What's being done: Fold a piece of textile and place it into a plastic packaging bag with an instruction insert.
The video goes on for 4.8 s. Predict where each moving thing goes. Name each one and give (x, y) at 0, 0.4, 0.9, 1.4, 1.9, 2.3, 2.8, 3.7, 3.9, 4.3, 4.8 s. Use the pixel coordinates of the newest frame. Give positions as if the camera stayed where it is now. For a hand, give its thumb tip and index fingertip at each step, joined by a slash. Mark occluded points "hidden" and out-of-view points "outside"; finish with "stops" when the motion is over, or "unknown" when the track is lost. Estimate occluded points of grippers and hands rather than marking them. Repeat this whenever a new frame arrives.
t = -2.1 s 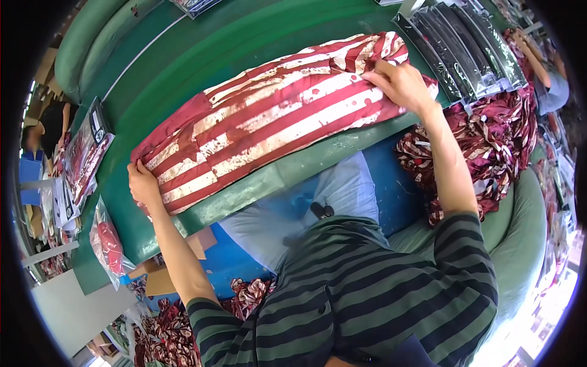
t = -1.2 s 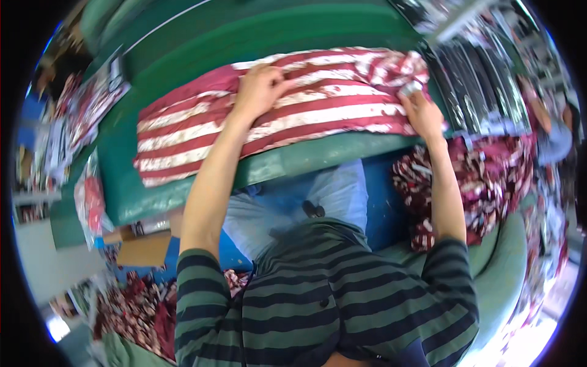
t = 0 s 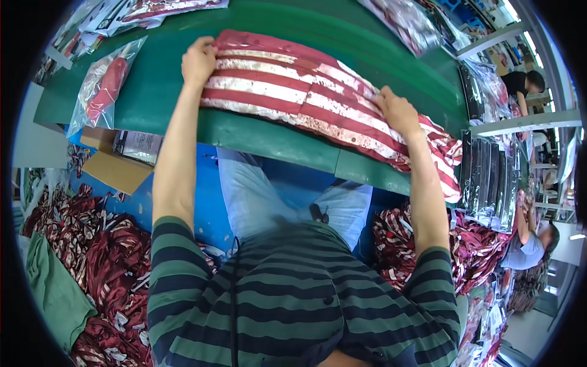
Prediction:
red and white striped costume: (326, 96) (329, 97) (350, 104) (456, 129) (469, 153) (451, 141) (296, 8) (231, 103) (231, 103) (230, 107) (240, 106)
left hand: (218, 45)/(206, 41) (211, 53)/(200, 65) (165, 71)/(170, 65) (488, 108)/(484, 110) (488, 146)/(479, 140) (462, 123)/(453, 110) outside (211, 158)/(224, 140) (276, 118)/(273, 91) (288, 133)/(284, 106) (199, 95)/(189, 76)
right hand: (382, 102)/(387, 101) (360, 105)/(368, 82) (342, 104)/(339, 86) (373, 116)/(371, 103) (419, 145)/(418, 135) (483, 163)/(462, 154) outside (341, 79)/(320, 62) (233, 7)/(248, 29) (230, 24)/(235, 21) (212, 58)/(214, 39)

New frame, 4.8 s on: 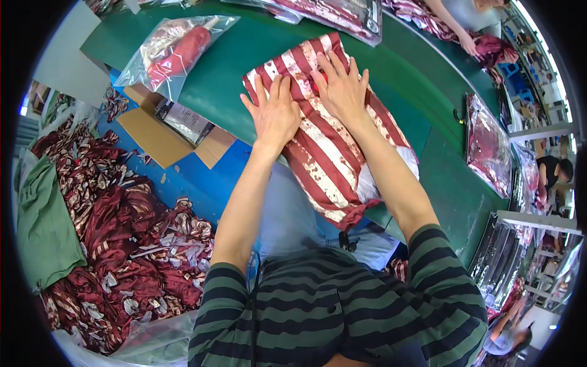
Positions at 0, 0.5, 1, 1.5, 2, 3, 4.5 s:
clear bag with red and cream mask: (174, 52) (174, 52) (174, 52) (176, 23) (376, 109) (326, 120) (325, 114)
left hand: (290, 104)/(286, 80) (288, 111)/(277, 87) (200, 69)/(174, 40) (110, 42)/(113, 27) (351, 222)/(367, 205) (348, 187)/(345, 145) (324, 159)/(325, 129)
right hand: (318, 73)/(324, 54) (315, 82)/(323, 66) (324, 74)/(331, 62) (249, 53)/(257, 64) (412, 117)/(412, 76) (335, 46)/(340, 38) (288, 68)/(315, 58)

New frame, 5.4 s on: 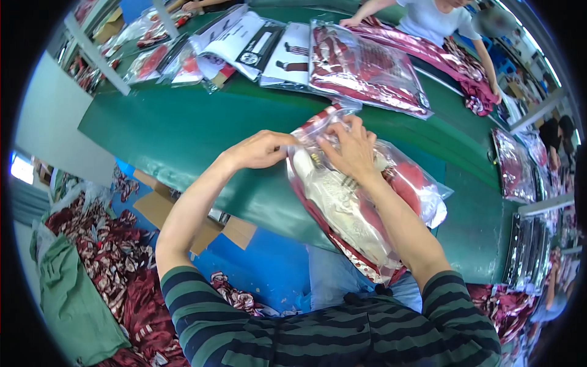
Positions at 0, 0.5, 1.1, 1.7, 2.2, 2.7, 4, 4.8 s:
red and white striped costume: (353, 216) (338, 213) (340, 241) (332, 230) (332, 206) (347, 197) (385, 188) (361, 229)
clear bag with red and cream mask: (367, 193) (388, 192) (404, 193) (396, 198) (396, 205) (396, 218) (436, 242) (398, 242)
packaged striped costume: (367, 69) (367, 69) (443, 97) (457, 127) stops
plastic packaging bag with printed insert: (292, 57) (292, 57) (292, 57) (322, 60) outside (169, 142) (274, 169) (266, 156)
left hand: (284, 154)/(301, 147) (312, 48)/(300, 55) (427, 55)/(418, 45) (382, 107)/(393, 102) outside (144, 224)/(142, 218) (313, 212)/(305, 211) (301, 205)/(300, 201)
right hand: (318, 146)/(334, 133) (329, 149)/(335, 135) (338, 144)/(337, 129) (337, 151)/(337, 136) (336, 166)/(337, 150) (345, 182)/(349, 165) (413, 193)/(410, 179) (322, 212)/(318, 199)

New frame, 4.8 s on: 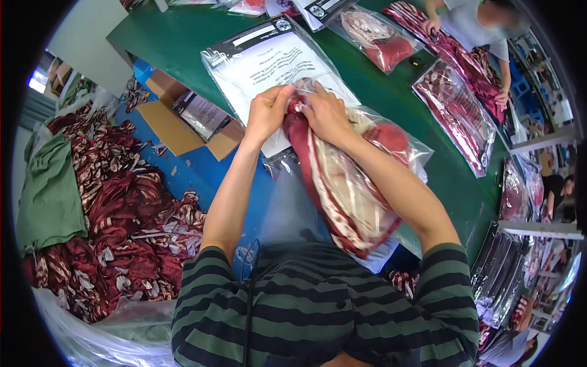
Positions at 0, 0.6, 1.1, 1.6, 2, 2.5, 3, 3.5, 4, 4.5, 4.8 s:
red and white striped costume: (339, 179) (308, 154) (299, 157) (285, 131) (283, 124) (268, 144) (255, 122) (274, 106) (262, 116) (288, 125) (294, 125)
clear bag with red and cream mask: (367, 165) (332, 145) (331, 144) (312, 120) (310, 105) (290, 128) (261, 110) (280, 99) (264, 105) (290, 116) (291, 116)
plastic packaging bag with printed insert: (275, 83) (260, 75) (270, 65) (274, 37) (243, 56) (209, 102) (224, 98) (246, 92) (236, 107) (253, 113) (252, 118)
left hand: (290, 91)/(290, 94) (273, 119)/(269, 93) (310, 87)/(317, 76) (282, 93)/(293, 78) (248, 150)/(250, 126) (288, 114)/(298, 95) (305, 154)/(315, 133) (265, 167)/(267, 141) (251, 151)/(247, 130) (269, 174)/(272, 155) (282, 174)/(284, 154)
right hand: (306, 111)/(306, 101) (285, 88)/(291, 69) (274, 89)/(280, 71) (265, 53)/(267, 37) (268, 55)/(269, 40) (241, 98)/(241, 86) (225, 68)/(227, 59) (235, 53)/(245, 47) (249, 58)/(258, 54) (295, 59)/(304, 52) (300, 69)/(309, 61)

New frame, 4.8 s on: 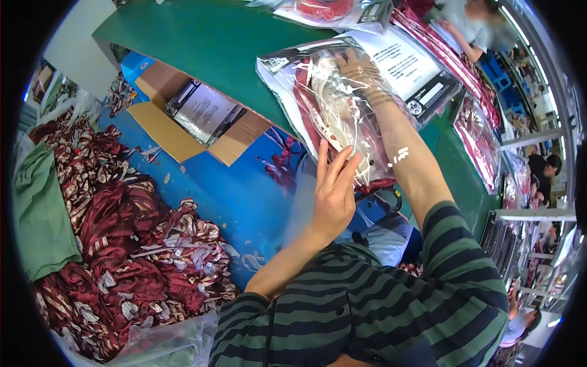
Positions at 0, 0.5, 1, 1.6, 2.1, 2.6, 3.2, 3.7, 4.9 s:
red and white striped costume: (335, 119) (323, 125) (327, 131) (334, 151) (315, 131) (332, 131) (358, 129) (346, 101) (342, 101)
clear bag with red and cream mask: (349, 110) (331, 115) (333, 123) (339, 150) (322, 125) (336, 119) (363, 119) (349, 91) (346, 89)
plastic packaging bag with printed insert: (332, 110) (306, 124) (322, 124) (332, 146) (316, 123) (333, 121) (359, 122) (347, 93) (343, 95)
left hand: (353, 175)/(361, 153) (348, 184)/(354, 164) (323, 183)/(327, 161) (284, 211)/(271, 189) (270, 196)/(256, 171) (289, 202)/(289, 182) (371, 169)/(391, 141) (369, 138)/(381, 124) (332, 145)/(345, 131)
right hand: (338, 60)/(344, 53) (278, 97)/(284, 77) (345, 138)/(355, 110) (381, 95)/(377, 101) (366, 93)/(361, 95) (395, 147)/(396, 132) (404, 156)/(401, 140) (401, 144)/(400, 129) (392, 152)/(393, 147)

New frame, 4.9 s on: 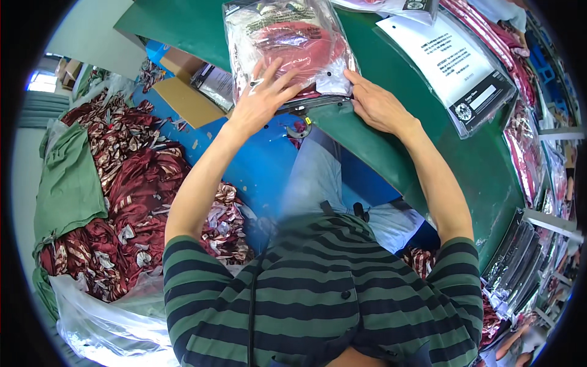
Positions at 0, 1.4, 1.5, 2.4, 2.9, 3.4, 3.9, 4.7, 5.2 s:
red and white striped costume: (289, 55) (282, 68) (282, 67) (276, 67) (280, 65) (284, 62) (290, 59) (292, 49) (276, 45)
clear bag with red and cream mask: (292, 44) (286, 55) (284, 53) (278, 55) (282, 54) (286, 50) (293, 50) (295, 43) (280, 37)
plastic packaging bag with printed insert: (290, 50) (285, 61) (283, 60) (277, 61) (280, 60) (284, 57) (291, 55) (292, 45) (277, 39)
left hand: (285, 97)/(295, 82) (314, 109)/(321, 87) (318, 102)/(325, 81) (255, 123)/(260, 107) (250, 120)/(250, 114) (277, 106)/(277, 99) (246, 126)/(254, 110) (327, 84)/(348, 62) (320, 77)/(327, 54)
right hand: (358, 102)/(360, 98) (356, 117)/(355, 109) (354, 118)/(352, 109) (333, 114)/(336, 107) (334, 119)/(341, 116) (334, 119)/(339, 116) (338, 115)/(342, 108) (335, 97)/(337, 92) (324, 68)/(325, 66)

